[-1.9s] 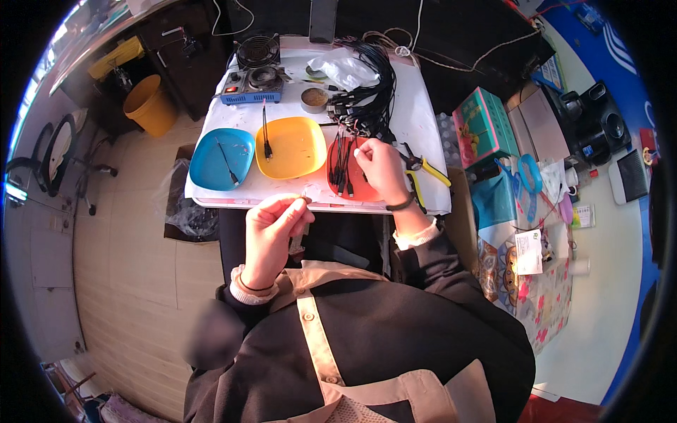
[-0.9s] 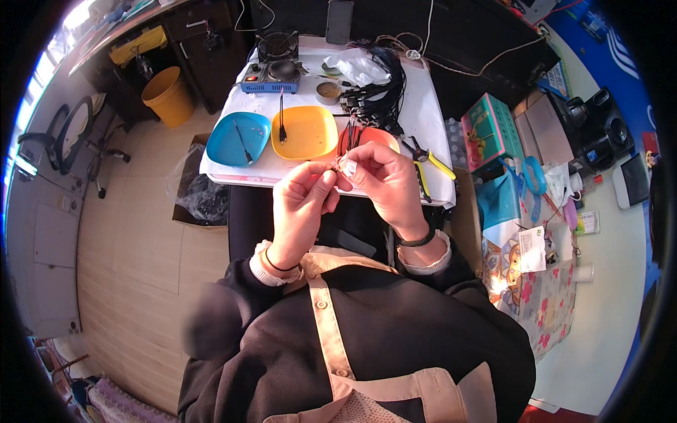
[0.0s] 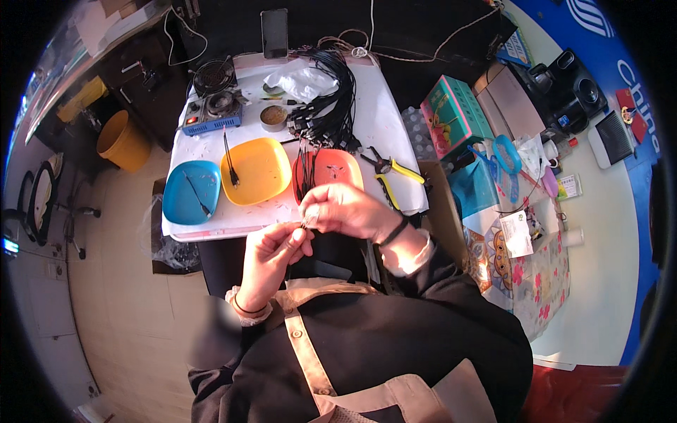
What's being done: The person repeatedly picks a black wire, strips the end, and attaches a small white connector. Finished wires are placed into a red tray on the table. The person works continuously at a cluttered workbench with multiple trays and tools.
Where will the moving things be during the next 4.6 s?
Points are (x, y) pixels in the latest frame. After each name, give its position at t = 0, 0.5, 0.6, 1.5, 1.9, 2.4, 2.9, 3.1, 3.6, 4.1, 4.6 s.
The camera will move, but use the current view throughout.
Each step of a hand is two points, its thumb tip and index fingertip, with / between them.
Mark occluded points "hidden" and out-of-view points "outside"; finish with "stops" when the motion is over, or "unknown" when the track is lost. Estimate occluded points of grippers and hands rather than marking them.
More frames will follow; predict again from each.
bunch of short black cables: (300, 231) (280, 235) (278, 236) (233, 253) (251, 237) (289, 239) (295, 242) (292, 244) (299, 248) (302, 242) (296, 244)
long black USB cable: hidden (359, 118) (371, 104) (253, 200) (274, 227) (294, 230) (297, 239) (294, 242) (300, 248) (303, 242) hidden
left hand: (301, 232)/(312, 233) (282, 218)/(292, 224) (275, 214)/(286, 219) (227, 244)/(240, 227) (252, 231)/(262, 219) (283, 231)/(296, 221) (291, 242)/(305, 232) (289, 246)/(296, 230) (292, 248)/(307, 244) (295, 244)/(310, 241) (297, 249)/(306, 239)
right hand: (317, 195)/(309, 198) (359, 102)/(364, 111) (371, 91)/(377, 101) (292, 212)/(280, 210) (302, 200)/(302, 192) (317, 218)/(309, 207) (313, 221)/(307, 214) (312, 222)/(305, 218) (314, 224)/(301, 225) (307, 227)/(298, 224) (310, 215)/(315, 226)

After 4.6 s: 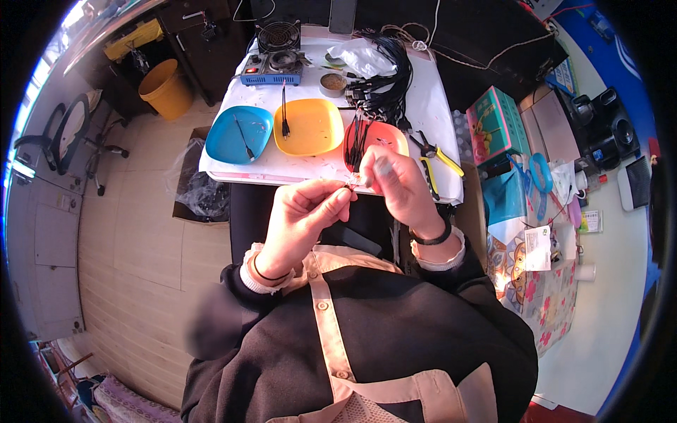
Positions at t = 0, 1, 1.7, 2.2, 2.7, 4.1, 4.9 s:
bunch of short black cables: (345, 191) (305, 200) (351, 216) (351, 215) (344, 215) (339, 238) (348, 222)
left hand: (346, 197)/(355, 190) (339, 217)/(349, 200) (345, 225)/(349, 216) (346, 224)/(347, 213) (341, 221)/(344, 215) (335, 235)/(344, 231) (340, 221)/(344, 215)
right hand: (367, 164)/(365, 180) (366, 204)/(366, 200) (369, 221)/(371, 208) (365, 219)/(366, 208) (360, 217)/(365, 203) (359, 235)/(357, 224) (360, 213)/(348, 220)

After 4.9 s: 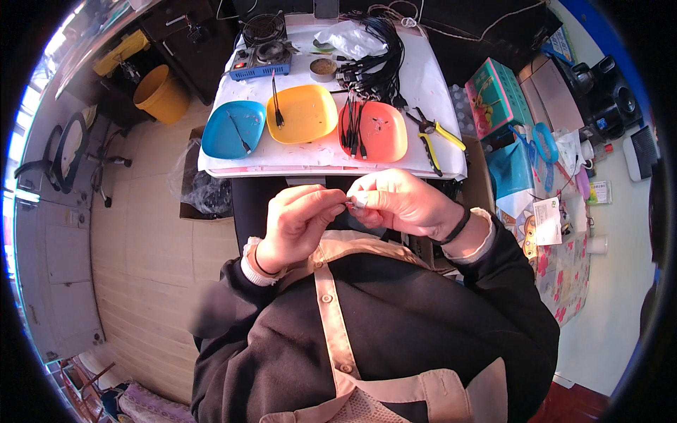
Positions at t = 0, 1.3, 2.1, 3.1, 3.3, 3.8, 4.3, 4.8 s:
bunch of short black cables: (345, 204) (324, 109) (301, 86) (246, 78) (240, 86) (246, 83) (265, 61) (554, 144)
long black USB cable: hidden hidden (273, 156) (250, 153) (243, 149) (241, 143) (287, 112) hidden
left hand: (337, 204)/(340, 198) (318, 104)/(324, 109) (314, 77)/(313, 76) (262, 58)/(262, 56) (259, 60)/(259, 58) (261, 58)/(262, 60) (267, 38)/(272, 39) (299, 76)/(311, 63)
right hand: (356, 194)/(346, 203) (339, 108)/(337, 101) (364, 115)/(360, 114) (351, 126)/(349, 125) (350, 127)/(348, 127) unknown

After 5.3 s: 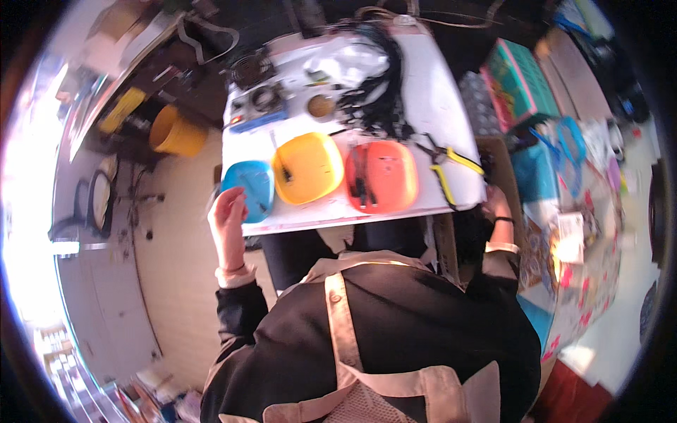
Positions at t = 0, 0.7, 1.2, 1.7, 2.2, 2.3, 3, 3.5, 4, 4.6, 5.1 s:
short black connector cable: (257, 199) (248, 194) (255, 193) (275, 207) (294, 214) (294, 214) (304, 222) (305, 226) (300, 216) (306, 221) (332, 219)
short black connector cable: (282, 161) (282, 161) (291, 154) (270, 199) (280, 215) (280, 216) (287, 231) (286, 234) (282, 226) (287, 230) hidden
left hand: (241, 198)/(243, 191) (239, 181)/(238, 183) (240, 179)/(246, 174) (256, 187)/(265, 185) (280, 195)/(293, 190) (281, 196)/(294, 193) (292, 205)/(304, 213) (289, 212)/(302, 224) (289, 212)/(297, 210) (287, 212)/(299, 215) (324, 221)/(331, 214)
right hand: (484, 184)/(485, 195) (301, 153)/(306, 157) (290, 151)/(299, 152) (285, 212)/(289, 207) (302, 205)/(310, 201) (306, 198)/(312, 194) (308, 204)/(305, 198) (305, 206)/(300, 198) (304, 217)/(308, 208) (303, 200)/(298, 195) (330, 200)/(319, 201)

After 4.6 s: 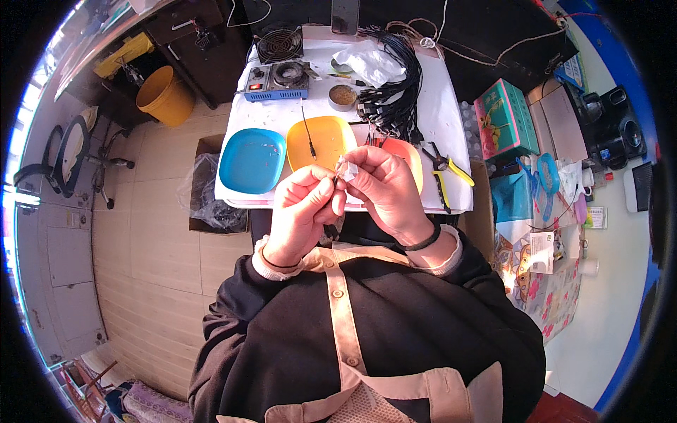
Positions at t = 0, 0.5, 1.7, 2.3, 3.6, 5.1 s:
short black connector cable: (333, 194) (350, 198) (370, 183) (374, 176) (356, 170) (343, 267)
long black USB cable: hidden hidden hidden hidden (414, 118) (338, 224)
left hand: (325, 177)/(336, 183) (347, 198)/(355, 192) (371, 161)/(380, 152) (376, 171)/(380, 165) (358, 170)/(364, 169) (340, 269)/(352, 269)
right hand: (348, 167)/(340, 162) (356, 178)/(342, 179) (374, 180)/(382, 181) (387, 165)/(391, 163) (414, 110)/(420, 117) (358, 188)/(341, 185)

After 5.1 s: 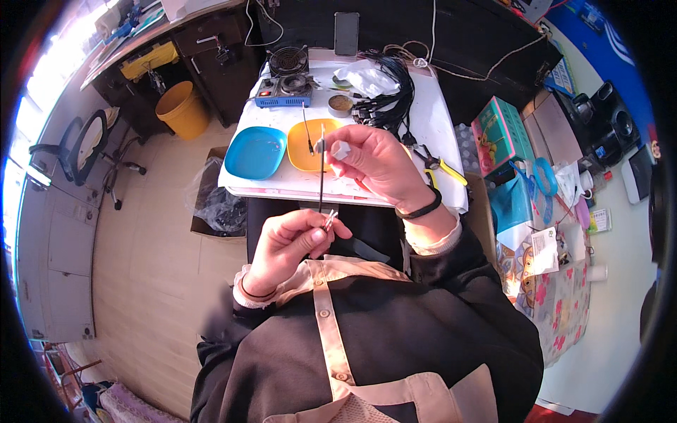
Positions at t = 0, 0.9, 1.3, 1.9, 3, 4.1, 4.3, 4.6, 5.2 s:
short black connector cable: (326, 228) (339, 201) (347, 207) (352, 221) (347, 222) (343, 217) (339, 211) (337, 215) (343, 228)
long black USB cable: (322, 182) (342, 198) (350, 205) (355, 220) (350, 221) (345, 216) (340, 210) (342, 215) (345, 227)
left hand: (323, 230)/(335, 231) (339, 197)/(351, 190) (342, 204)/(356, 208) (350, 220)/(363, 221) (346, 221)/(359, 220) (341, 216)/(351, 217) (337, 215)/(345, 215) (341, 214)/(348, 216) (341, 229)/(347, 235)
right hand: (340, 146)/(327, 149) (353, 192)/(358, 191) (363, 186)/(354, 182) (361, 205)/(350, 198) (350, 202)/(343, 187) (343, 200)/(338, 177) (350, 185)/(339, 183) (342, 201)/(347, 202) (363, 228)/(358, 213)

